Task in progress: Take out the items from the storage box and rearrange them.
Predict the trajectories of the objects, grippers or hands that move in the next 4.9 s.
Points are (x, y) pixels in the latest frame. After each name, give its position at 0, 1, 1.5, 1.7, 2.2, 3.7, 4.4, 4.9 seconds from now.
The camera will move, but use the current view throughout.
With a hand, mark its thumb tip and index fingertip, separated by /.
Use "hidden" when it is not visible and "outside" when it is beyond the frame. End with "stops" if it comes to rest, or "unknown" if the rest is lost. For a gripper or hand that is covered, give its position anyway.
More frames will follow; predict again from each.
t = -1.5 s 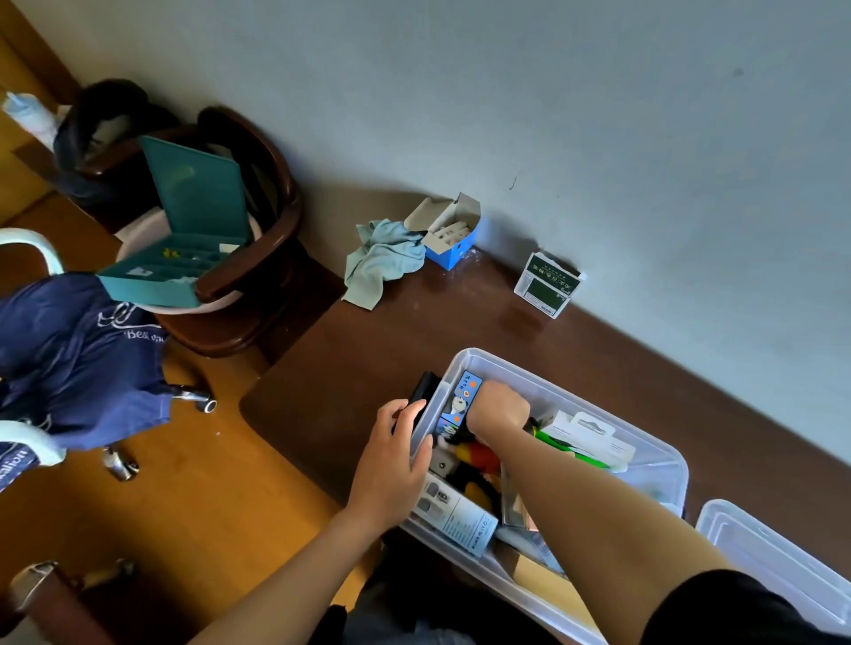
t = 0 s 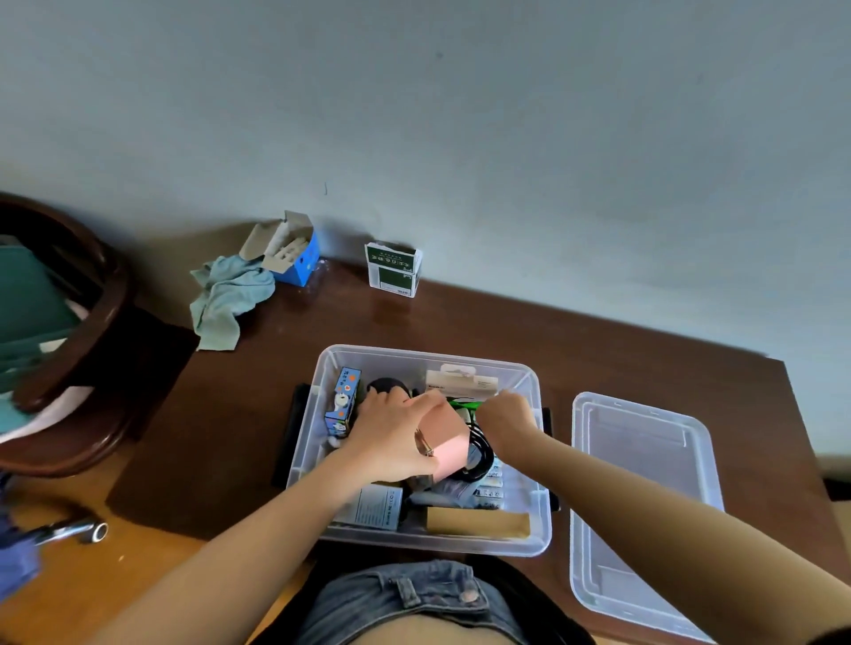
left hand: (433, 459)/(441, 398) (432, 456)/(434, 396) (431, 455)/(434, 395) (430, 458)/(431, 397) (393, 430)/(394, 408) (305, 437)/(306, 435) (442, 449)/(428, 394) (441, 451)/(431, 392)
right hand: (505, 417)/(494, 422) (498, 426)/(488, 430) (500, 428)/(487, 428) (499, 426)/(487, 427) (432, 374)/(431, 384) (324, 453)/(329, 465) (503, 406)/(489, 407) (499, 424)/(492, 430)

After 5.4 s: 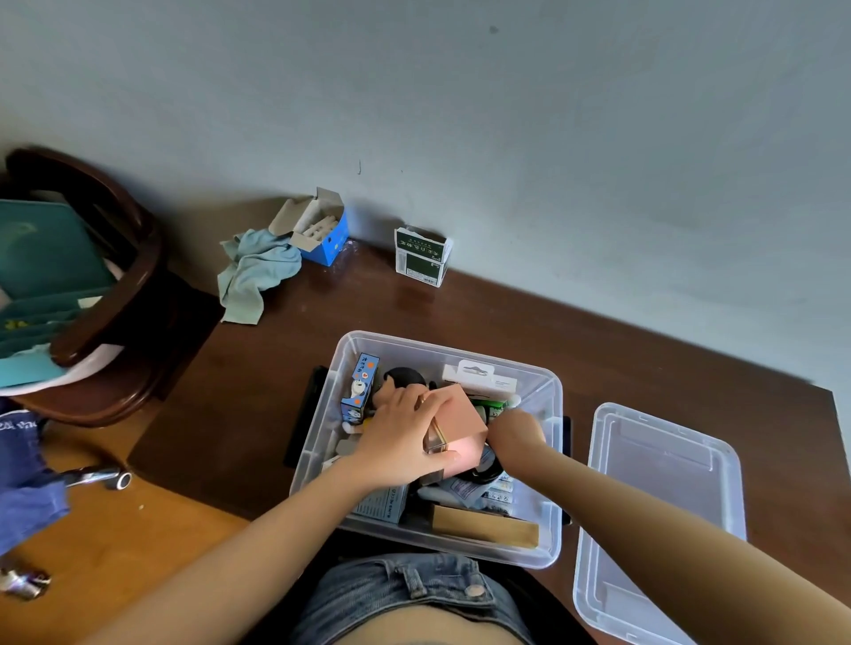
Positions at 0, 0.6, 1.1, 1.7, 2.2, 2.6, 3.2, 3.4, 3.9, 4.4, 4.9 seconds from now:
pink and clear rose box: (453, 431) (453, 433) (453, 439) (425, 440) stops
black-haired figurine in red: (399, 383) (399, 383) (399, 383) (399, 383) (399, 383) (386, 421) (392, 423) (378, 424) (352, 437) (351, 436) (359, 430)
left hand: (454, 448)/(450, 386) (452, 452)/(451, 388) (447, 461)/(450, 413) (324, 422)/(318, 398) (326, 417)/(322, 392) (327, 419)/(322, 393) (396, 434)/(398, 389) (384, 444)/(389, 392) (370, 451)/(364, 404) (372, 451)/(363, 401) (377, 441)/(370, 396)
right hand: (513, 433)/(505, 437) (514, 431)/(504, 433) (466, 376)/(460, 385) (377, 421)/(370, 421) (380, 391)/(390, 377) (365, 421)/(402, 416) (396, 387)/(403, 400) (386, 398)/(390, 406) (391, 409)/(385, 404) (374, 401)/(375, 408) (385, 381)/(388, 376)

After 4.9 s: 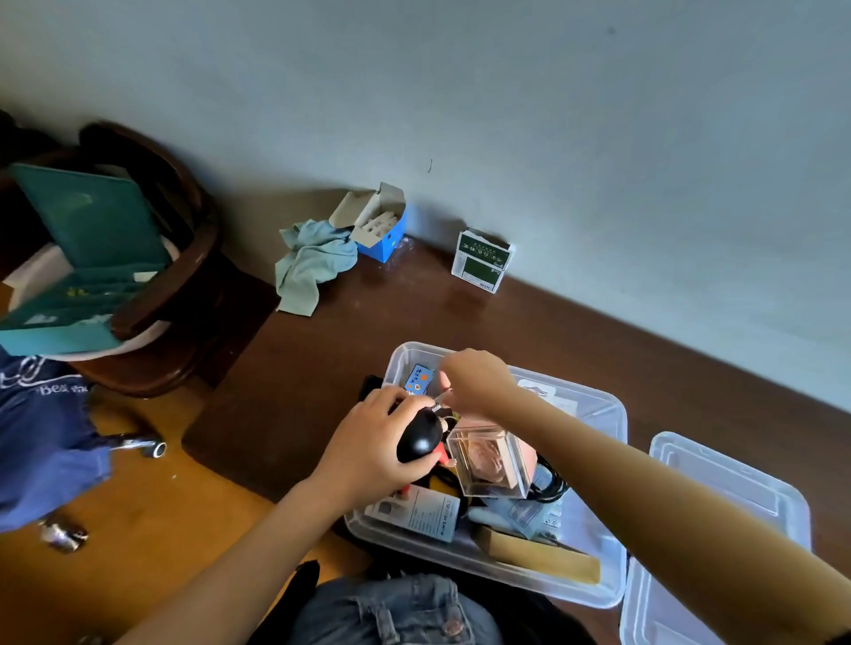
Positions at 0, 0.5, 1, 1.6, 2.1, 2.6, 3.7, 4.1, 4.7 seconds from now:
pink and clear rose box: (492, 460) (492, 460) (497, 434) (487, 425) (482, 419) (478, 417) (486, 459) stops
black-haired figurine in red: (420, 439) (415, 443) (421, 433) (421, 433) (421, 433) (421, 433) (432, 444) (397, 453) (354, 438)
coiled black cable: (547, 483) (547, 483) (555, 455) (546, 454) (534, 441) (533, 441) (540, 483) stops
white battery: (443, 395) (573, 428) (566, 440) hidden hidden hidden hidden hidden hidden
left hand: (440, 454)/(434, 405) (506, 435)/(512, 410) (555, 504)/(559, 486) (534, 487)/(527, 474) (530, 483)/(531, 466) (528, 482)/(525, 465) (435, 465)/(443, 407) (414, 472)/(397, 419) (371, 443)/(349, 406)
right hand: (445, 390)/(447, 384) (582, 425)/(589, 428) (594, 446)/(584, 432) (599, 451)/(583, 436) (571, 465)/(566, 479) (553, 470)/(551, 479) (457, 385)/(451, 386) (440, 411)/(442, 409) (444, 419)/(439, 407)

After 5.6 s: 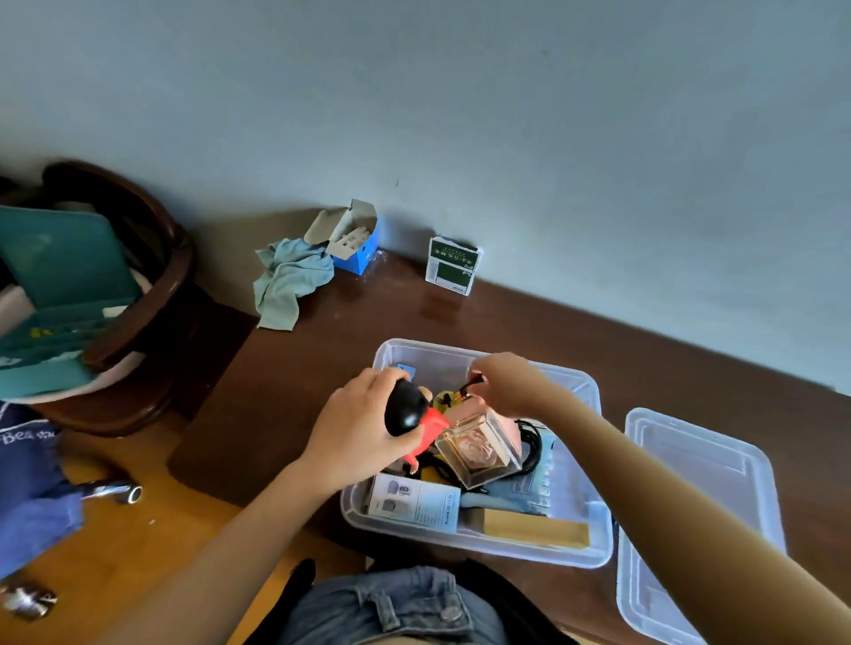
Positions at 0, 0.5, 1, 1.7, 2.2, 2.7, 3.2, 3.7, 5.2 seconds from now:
pink and clear rose box: (479, 444) (479, 444) (473, 417) (460, 406) (459, 408) (475, 441) (475, 441) (479, 451) (480, 427)
black-haired figurine in red: (411, 416) (427, 435) (416, 422) (416, 422) (416, 422) (426, 441) (420, 430) (388, 412) (412, 443)
coiled black cable: (527, 448) (527, 448) (542, 445) (517, 453) (517, 455) (509, 454) stops
black and gold battery: (473, 382) (540, 397) (560, 415) (536, 442) (531, 439) (551, 474) stops
left hand: (422, 429)/(409, 379) (455, 424)/(449, 394) (535, 475)/(548, 455) (528, 446)/(516, 435) (524, 440)/(517, 433) (463, 412)/(470, 388) (423, 454)/(422, 400) (401, 424)/(379, 373) (479, 423)/(473, 376)
right hand: (473, 383)/(470, 387) (537, 399)/(545, 424) (561, 418)/(569, 430) (572, 446)/(557, 438) (551, 456)/(541, 458) (555, 428)/(553, 434) (436, 388)/(442, 381) (463, 467)/(450, 405) (496, 364)/(475, 385)

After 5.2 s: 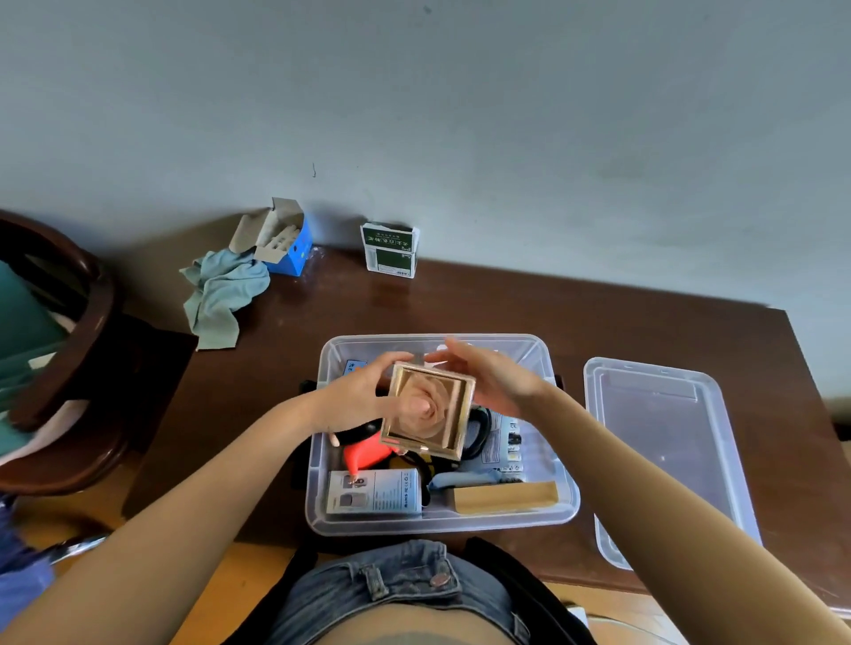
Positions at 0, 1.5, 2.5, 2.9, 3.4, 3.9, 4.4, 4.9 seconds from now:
pink and clear rose box: (429, 410) (381, 343) (399, 360) stops
light blue cartoon sachet: (493, 446) (493, 446) (493, 446) (490, 447) (448, 426) (396, 432) stops
left hand: (426, 406)/(420, 359) (375, 348)/(359, 332) (398, 362)/(375, 326) stops
right hand: (439, 343)/(423, 367) (393, 425)/(389, 419) (523, 422)/(517, 428) (524, 433)/(519, 432) (495, 431)/(463, 415) (521, 425)/(509, 431) (506, 437)/(500, 435) (470, 395)/(463, 397)

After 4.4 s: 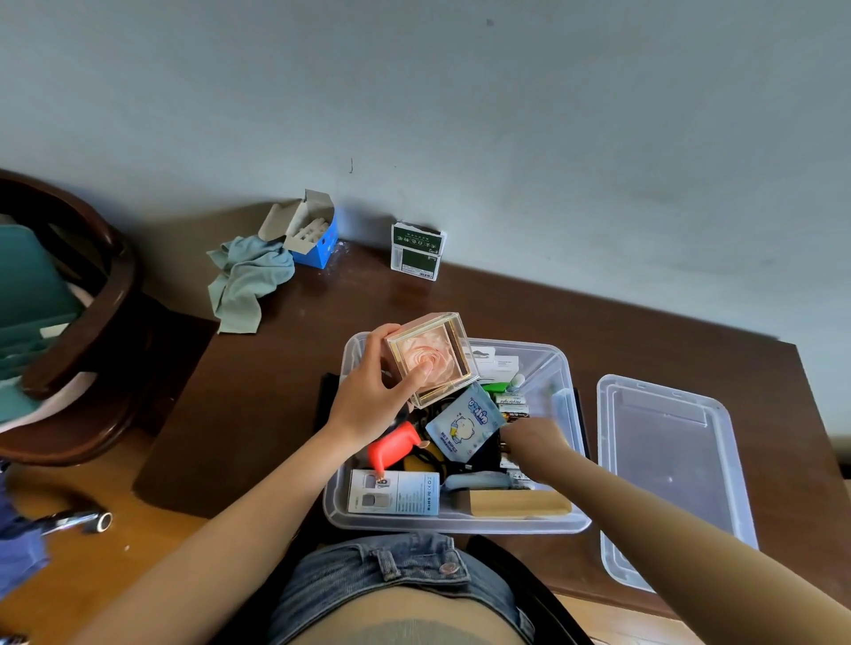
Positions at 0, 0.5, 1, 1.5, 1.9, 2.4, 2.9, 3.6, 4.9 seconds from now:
coiled black cable: (475, 451) (475, 451) (458, 416) (454, 416) (462, 429) stops
light blue cartoon sachet: (465, 423) (465, 423) (465, 423) (465, 423) (465, 423) (465, 423) (465, 423) (465, 423) (482, 400)
right hand: (519, 445)/(512, 443) (489, 400)/(482, 402) (468, 409)/(442, 390) (454, 450)/(467, 433) (465, 412)/(460, 402) (415, 395)/(410, 390) (423, 409)/(423, 402) (524, 445)/(525, 446) (475, 406)/(470, 388)

